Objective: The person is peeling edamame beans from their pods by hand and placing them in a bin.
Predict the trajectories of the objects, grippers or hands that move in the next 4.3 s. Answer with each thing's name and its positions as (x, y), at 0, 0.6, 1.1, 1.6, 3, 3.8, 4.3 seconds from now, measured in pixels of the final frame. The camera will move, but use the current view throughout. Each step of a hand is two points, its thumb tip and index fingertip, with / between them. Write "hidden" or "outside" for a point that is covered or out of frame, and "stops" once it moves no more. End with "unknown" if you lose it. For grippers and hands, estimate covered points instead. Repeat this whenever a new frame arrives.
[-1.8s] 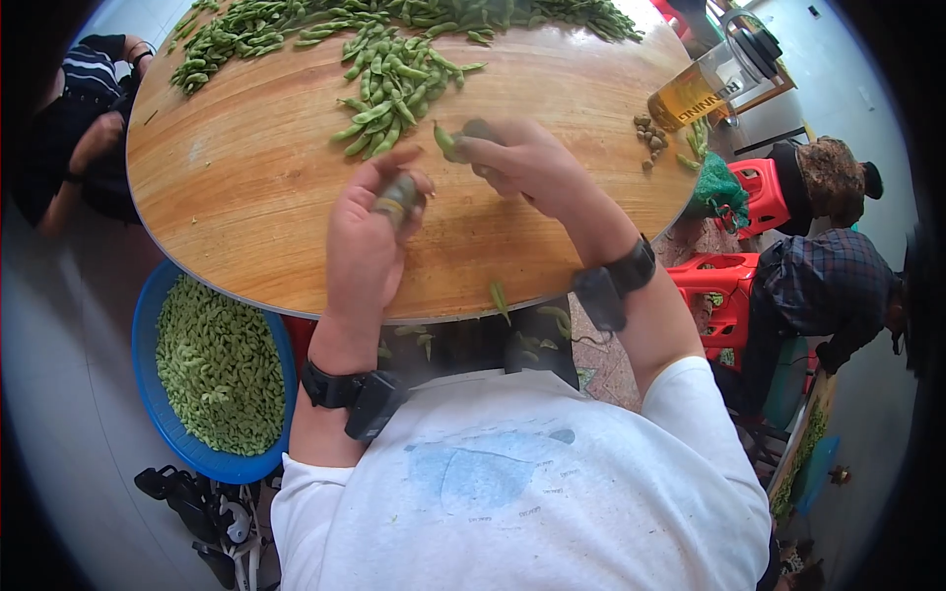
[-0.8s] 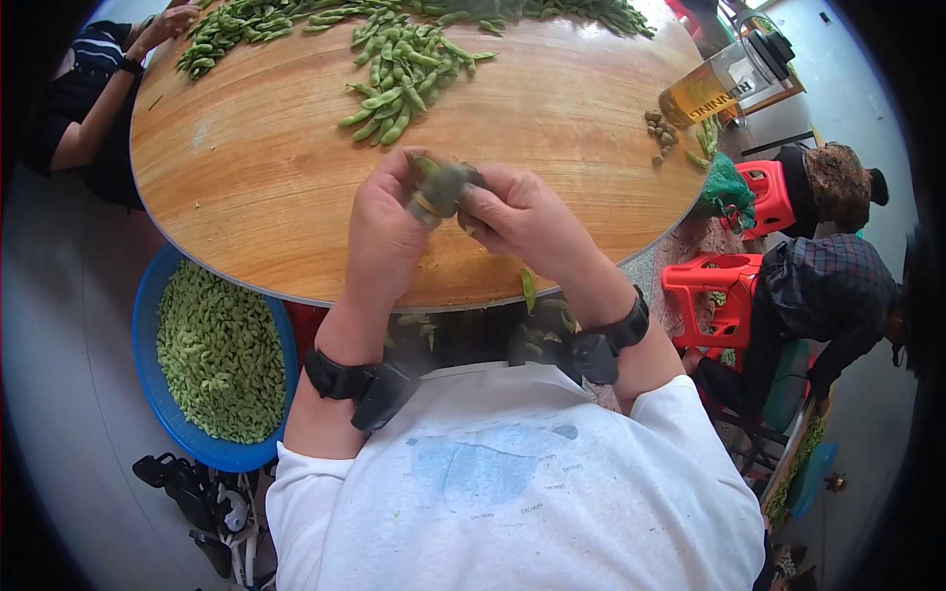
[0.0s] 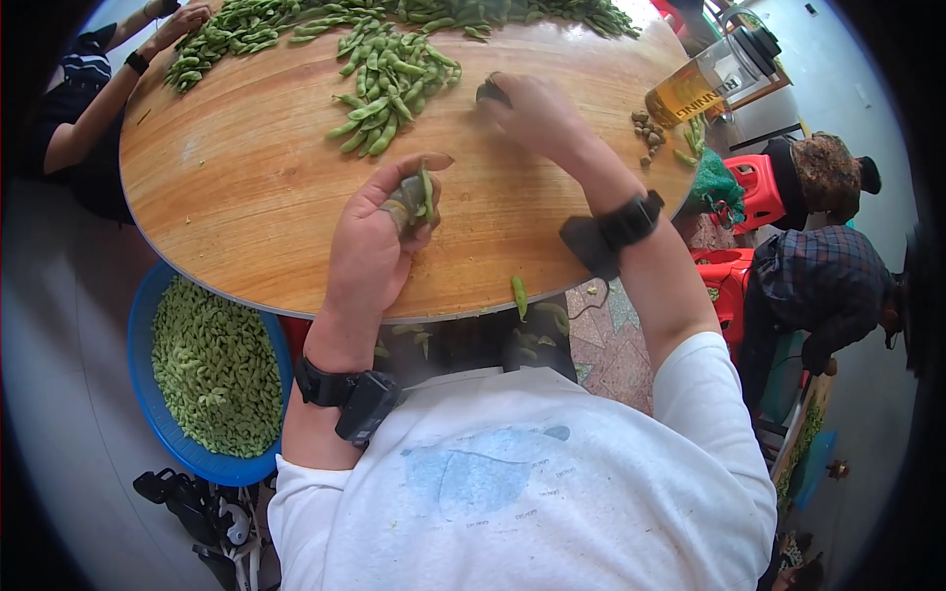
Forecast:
green edamame pod: (470, 100) (474, 124) (457, 180) (435, 179) hidden hidden hidden
left hand: (424, 202)/(438, 163) (425, 191)/(432, 169) (440, 201)/(446, 178) (412, 195)/(409, 166) (405, 192)/(419, 167) (421, 195)/(425, 179) (432, 198)/(433, 188)
right hand: (487, 98)/(494, 95) (480, 134)/(493, 119) (469, 167)/(475, 191) (456, 193)/(452, 220) (457, 80)/(476, 77) (468, 188)/(472, 219) (471, 210)/(480, 238)

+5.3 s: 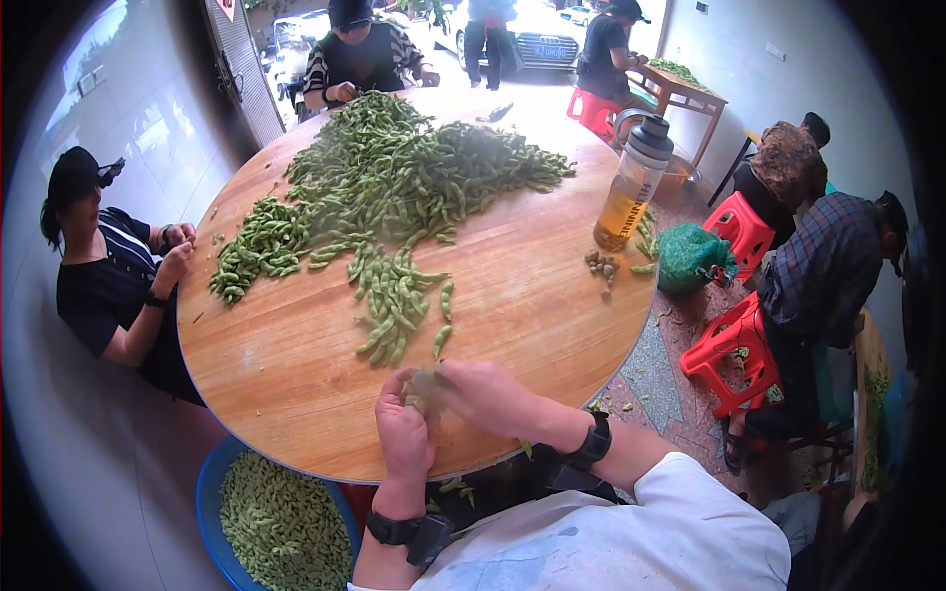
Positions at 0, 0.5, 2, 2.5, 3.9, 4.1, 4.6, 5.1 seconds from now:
green edamame pod: (446, 300) (446, 300) (446, 380) hidden hidden hidden hidden hidden
green edamame pod: (440, 341) (440, 341) (440, 341) (440, 341) (432, 364) (425, 375) (431, 387) (429, 366)
left hand: (424, 387)/(419, 370) (454, 396)/(447, 384) (434, 393)/(430, 375) (426, 391)/(420, 378) (411, 377)/(414, 353) (409, 380)/(414, 364) (417, 382)/(419, 369) (439, 390)/(430, 362)
right hand: (441, 388)/(449, 386) (463, 381)/(475, 375) (448, 380)/(456, 370) (454, 384)/(464, 382) (445, 364)/(455, 364) (439, 381)/(446, 383) (444, 382)/(444, 398) (451, 368)/(457, 382)

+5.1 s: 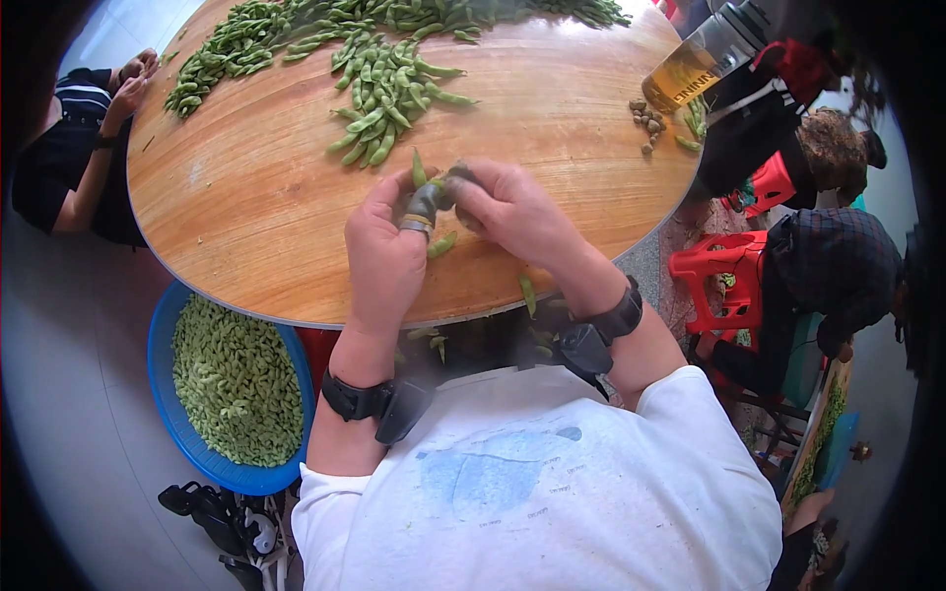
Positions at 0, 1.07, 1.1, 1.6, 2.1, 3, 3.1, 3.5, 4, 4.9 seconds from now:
green edamame pod: (423, 176) (467, 171) (467, 171) hidden hidden hidden hidden hidden hidden hidden
green edamame pod: hidden hidden hidden (426, 131) (428, 206) (436, 201) (429, 202) (431, 206) (412, 191) (449, 194)
left hand: (430, 210)/(424, 171) (426, 201)/(424, 180) (417, 196)/(417, 179) (430, 201)/(423, 151) (405, 190)/(409, 173) (412, 190)/(422, 182) (415, 193)/(417, 177) (412, 197)/(420, 185) (436, 203)/(424, 175) (437, 220)/(445, 158)
right hand: (452, 182)/(455, 203) (470, 153)/(471, 169) (466, 164)/(469, 183) (449, 137)/(460, 147) (458, 193)/(462, 228) (453, 199)/(452, 226) (454, 201)/(456, 229) (455, 207)/(448, 230) (459, 197)/(457, 214) (458, 181)/(470, 189)

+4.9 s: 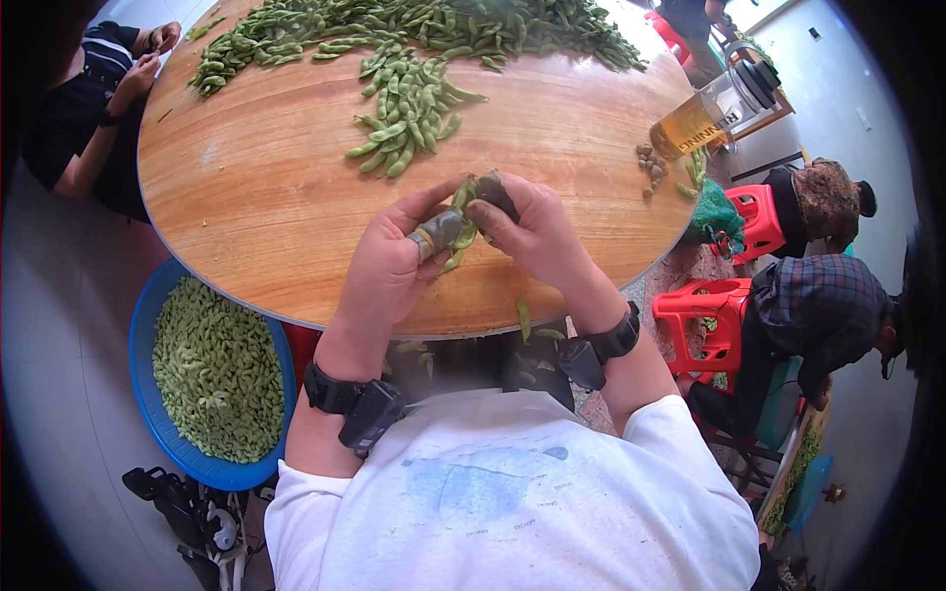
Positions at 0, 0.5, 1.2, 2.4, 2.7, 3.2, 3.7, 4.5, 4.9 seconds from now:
green edamame pod: (463, 214) (481, 218) (509, 223) hidden hidden hidden hidden hidden hidden
green edamame pod: hidden hidden hidden (450, 224) (438, 223) (443, 235) (402, 210) (424, 209) (432, 221)
left hand: (448, 238)/(463, 180) (460, 232)/(479, 182) (404, 222)/(398, 203) (426, 214)/(428, 191) (420, 208)/(417, 193) (432, 224)/(444, 214) (406, 215)/(426, 200) (433, 222)/(434, 207) (421, 214)/(424, 190)
right hand: (473, 203)/(483, 212) (479, 185)/(480, 194) (510, 190)/(503, 204) (470, 216)/(469, 244) (463, 225)/(461, 254) (459, 228)/(441, 239) (452, 171)/(447, 172) (489, 200)/(473, 222) (463, 227)/(458, 258)

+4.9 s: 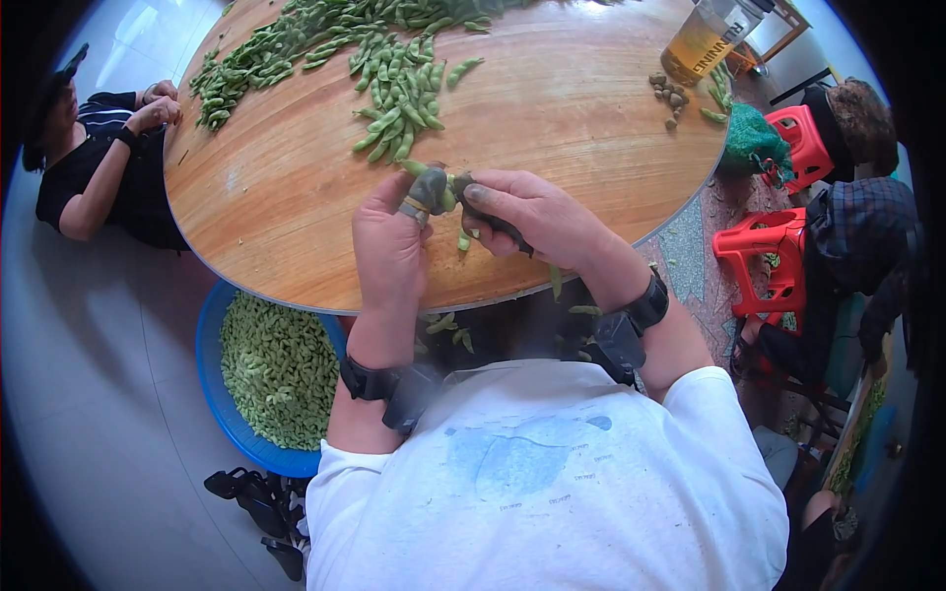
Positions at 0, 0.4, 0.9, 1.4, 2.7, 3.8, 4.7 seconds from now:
green edamame pod: hidden hidden hidden hidden hidden (451, 133) (445, 167)
left hand: (429, 187)/(428, 164) (432, 181)/(445, 172) (437, 195)/(435, 157) (458, 205)/(450, 154) (429, 209)/(433, 185) (378, 241)/(362, 204) (448, 177)/(441, 162)
right hand: (470, 192)/(472, 222) (473, 192)/(461, 213) (463, 183)/(463, 186) (475, 169)/(479, 179) (434, 263)/(442, 250) (470, 133)/(480, 127) (477, 184)/(469, 203)

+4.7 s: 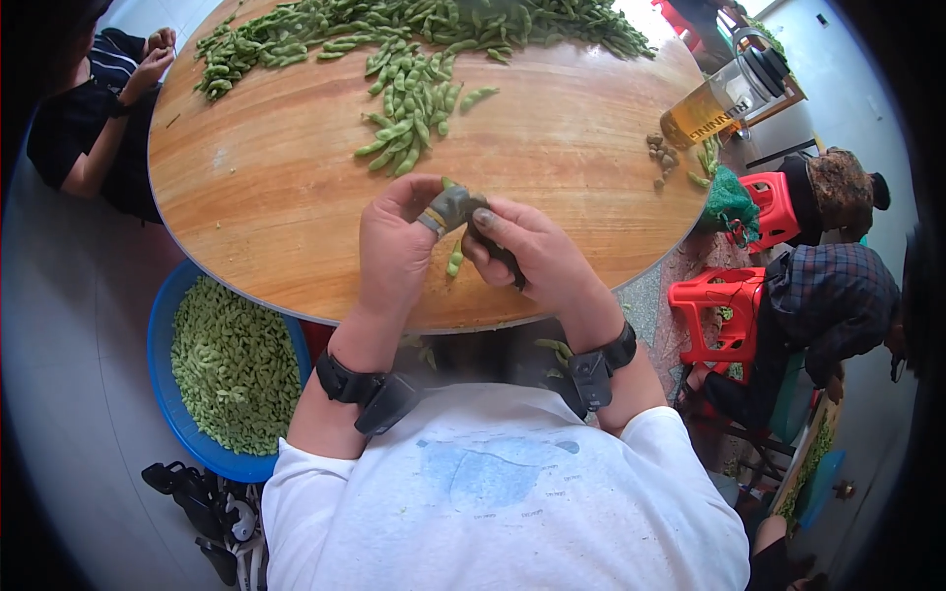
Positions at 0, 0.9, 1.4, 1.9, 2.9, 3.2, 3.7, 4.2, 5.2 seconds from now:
green edamame pod: (449, 189) (419, 193) hidden hidden hidden hidden hidden hidden hidden
green edamame pod: hidden hidden (468, 172) (471, 227) (463, 243) (480, 255) (458, 194) (459, 238) (451, 229)
left hand: (451, 199)/(446, 183) (408, 196)/(425, 172) (472, 238)/(471, 190) (440, 219)/(451, 200) (449, 222)/(453, 200) (458, 238)/(468, 215) (461, 221)/(456, 199) (448, 230)/(454, 189) (446, 234)/(447, 217)
right hand: (478, 212)/(467, 229) (441, 131)/(457, 138) (481, 184)/(490, 200) (489, 218)/(485, 227) (488, 236)/(474, 256) (496, 245)/(481, 264) (488, 244)/(507, 250) (482, 239)/(499, 239) (479, 243)/(474, 263)

